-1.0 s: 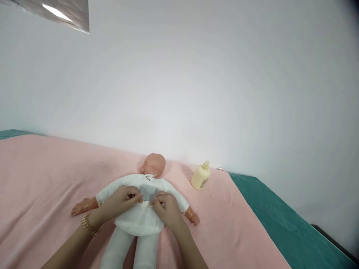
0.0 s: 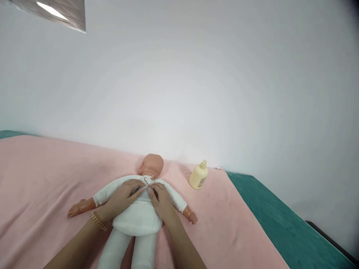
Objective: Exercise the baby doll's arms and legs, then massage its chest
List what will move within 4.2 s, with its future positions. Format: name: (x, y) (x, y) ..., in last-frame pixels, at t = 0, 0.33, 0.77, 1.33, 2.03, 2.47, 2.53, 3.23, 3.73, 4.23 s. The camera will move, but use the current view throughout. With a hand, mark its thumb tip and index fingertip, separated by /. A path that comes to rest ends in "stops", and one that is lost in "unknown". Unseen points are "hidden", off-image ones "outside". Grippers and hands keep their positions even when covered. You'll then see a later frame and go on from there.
right hand: (149, 189)/(146, 188) (150, 190)/(147, 185) (149, 191)/(146, 185) (149, 191)/(147, 181) (154, 193)/(150, 187) (144, 224)/(136, 233) (145, 225)/(136, 234) (147, 215)/(139, 224) (147, 210)/(139, 216) (146, 208)/(141, 213)

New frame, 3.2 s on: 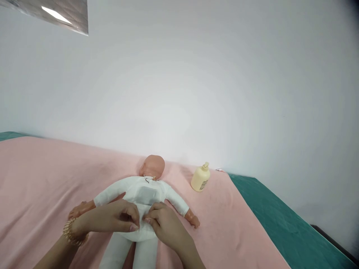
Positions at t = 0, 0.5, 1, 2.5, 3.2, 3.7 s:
left hand: (138, 228)/(138, 232) (141, 215)/(141, 219) (142, 212)/(141, 216) (142, 188)/(146, 185) (144, 190)/(147, 185) (142, 188)/(145, 183)
right hand: (149, 218)/(140, 228) (148, 213)/(141, 220) (148, 211)/(142, 217) (154, 186)/(149, 189) (151, 188)/(149, 182) (150, 189)/(147, 183)

